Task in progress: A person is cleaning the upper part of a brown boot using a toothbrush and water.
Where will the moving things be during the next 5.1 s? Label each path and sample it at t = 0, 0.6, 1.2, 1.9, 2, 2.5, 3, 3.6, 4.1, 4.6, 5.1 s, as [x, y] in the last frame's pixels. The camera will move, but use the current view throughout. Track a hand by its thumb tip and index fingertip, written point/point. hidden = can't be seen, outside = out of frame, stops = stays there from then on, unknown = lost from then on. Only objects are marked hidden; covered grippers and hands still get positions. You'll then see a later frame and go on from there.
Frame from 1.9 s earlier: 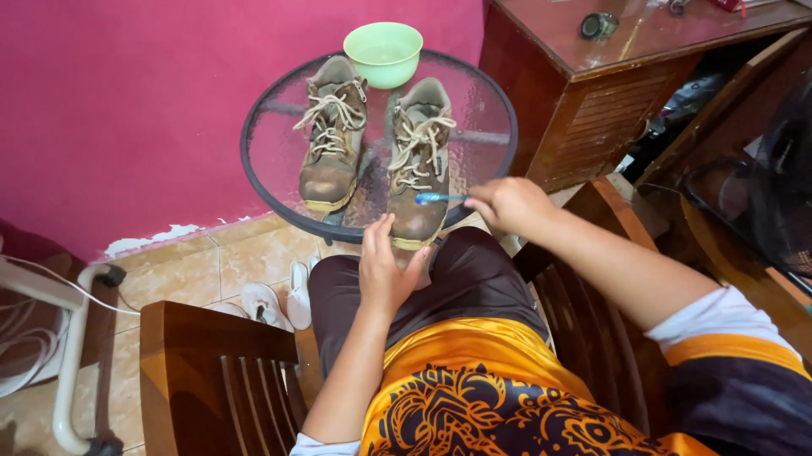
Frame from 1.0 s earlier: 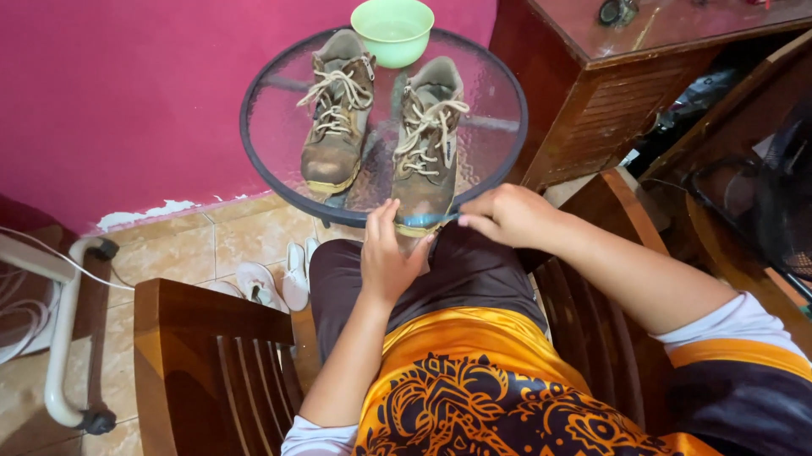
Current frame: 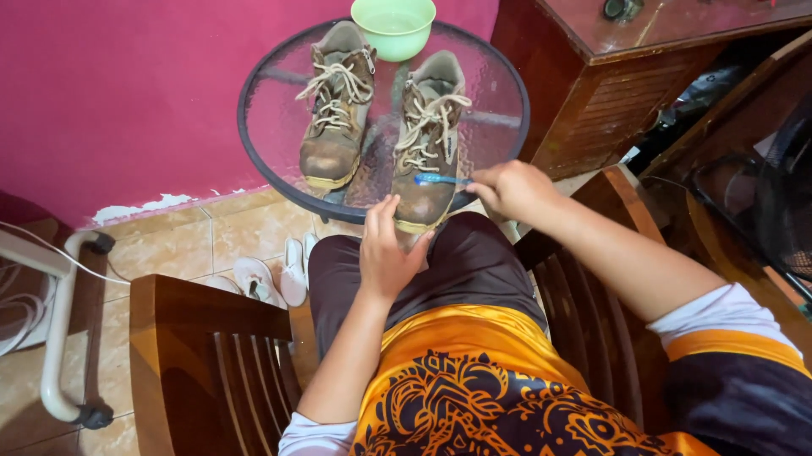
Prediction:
blue toothbrush: [457, 181] [456, 189] [462, 188] [454, 191] [453, 195] [463, 180] [455, 189] [456, 189] [462, 184] [453, 195] [445, 206]
right hand: [471, 190]/[468, 181] [471, 197]/[462, 190] [476, 191]/[462, 188] [471, 198]/[470, 200] [469, 201]/[464, 200] [479, 187]/[473, 183] [472, 197]/[464, 193] [475, 197]/[465, 197] [477, 190]/[481, 193] [468, 203]/[479, 207] [465, 213]/[467, 217]

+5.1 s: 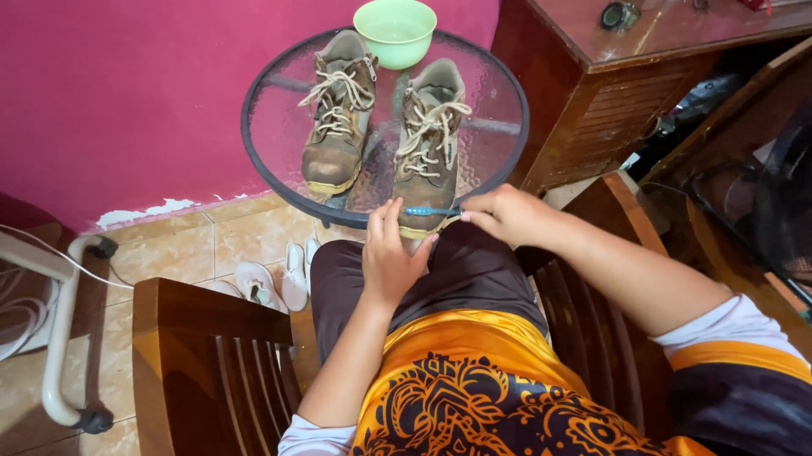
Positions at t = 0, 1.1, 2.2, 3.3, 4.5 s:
blue toothbrush: [447, 212] [448, 199] [458, 189] [443, 214] [457, 214]
right hand: [466, 219]/[468, 223] [461, 206]/[458, 206] [470, 195]/[466, 196] [462, 217]/[459, 222] [470, 216]/[465, 213]

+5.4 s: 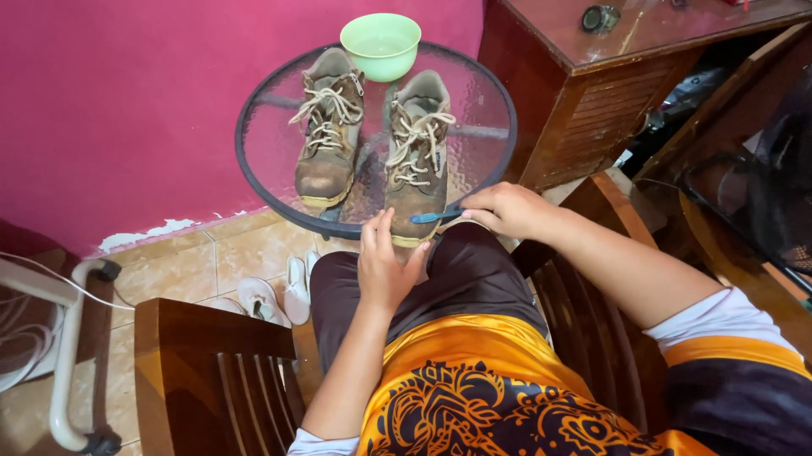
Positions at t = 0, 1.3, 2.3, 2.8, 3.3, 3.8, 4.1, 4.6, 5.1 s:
blue toothbrush: [450, 214] [448, 215] [448, 214] [447, 212] [453, 207] [457, 205] [449, 218] [464, 186] [451, 208]
right hand: [462, 215]/[459, 213] [461, 219]/[451, 218] [464, 216]/[455, 218] [461, 214]/[453, 214] [466, 211]/[458, 208] [471, 207]/[462, 207] [461, 217]/[452, 212] [479, 191]/[475, 190] [464, 212]/[454, 209]

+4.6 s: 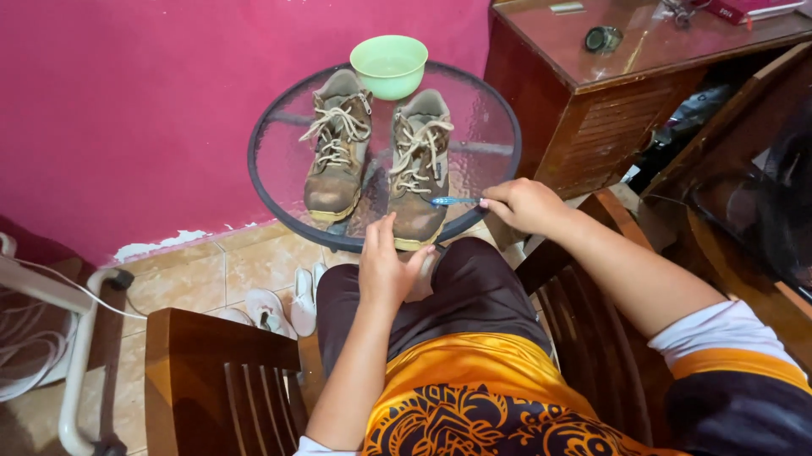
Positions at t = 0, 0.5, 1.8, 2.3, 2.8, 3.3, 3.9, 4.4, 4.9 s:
blue toothbrush: [471, 201] [457, 223] [519, 96] [454, 35] [431, 50] [424, 54] [424, 55] [428, 64] [454, 89]
left hand: [433, 252]/[394, 214] [428, 254]/[391, 214] [427, 249]/[393, 207] [426, 243]/[391, 202] [422, 243]/[390, 203] [420, 243]/[385, 204] [418, 252]/[384, 217] [415, 264]/[387, 217] [415, 262]/[390, 220]
right hand: [485, 206]/[481, 205] [470, 226]/[460, 224] [540, 111]/[534, 121] [477, 32]/[468, 35] [455, 43]/[452, 53] [444, 46]/[442, 57] [437, 53]/[443, 70] [440, 67]/[443, 74] [469, 112]/[460, 114]

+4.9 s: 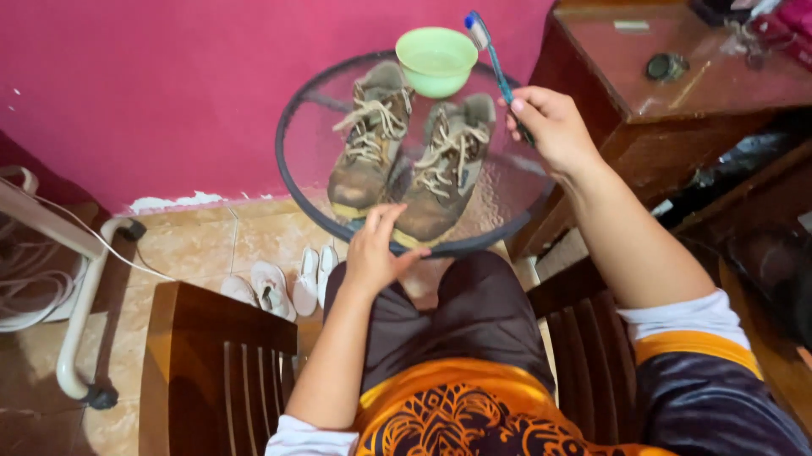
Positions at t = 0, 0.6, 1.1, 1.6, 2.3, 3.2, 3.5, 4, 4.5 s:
blue toothbrush: [500, 73] [464, 227] [459, 221] [472, 205] [448, 226] [458, 214] [472, 202] [457, 215] [451, 229]
brown lace-up boot: [445, 170] [441, 166] [437, 161] stops
left hand: [427, 256]/[407, 207] [421, 253]/[405, 204] [426, 247]/[400, 202] [427, 246]/[399, 203] [424, 239]/[393, 200] [429, 236]/[397, 199] [428, 235]/[395, 201] [427, 231]/[393, 200] [431, 236]/[398, 202]
right hand: [512, 101]/[501, 102] [480, 239]/[470, 234] [475, 230]/[464, 222] [490, 219]/[479, 209] [465, 239]/[451, 228] [477, 228]/[467, 220] [488, 217]/[479, 205] [474, 231]/[466, 220] [477, 240]/[465, 229]

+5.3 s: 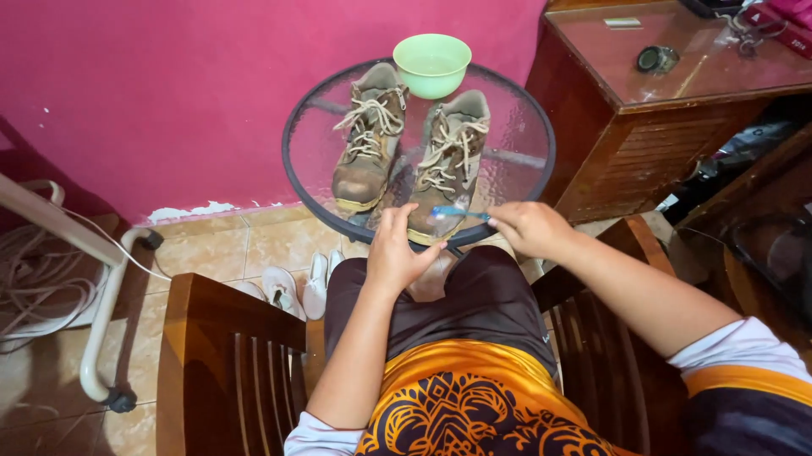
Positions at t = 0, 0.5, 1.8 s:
blue toothbrush: [473, 215] [459, 233] [466, 215]
right hand: [494, 223]/[483, 212] [482, 242]/[469, 229] [483, 224]/[484, 227]

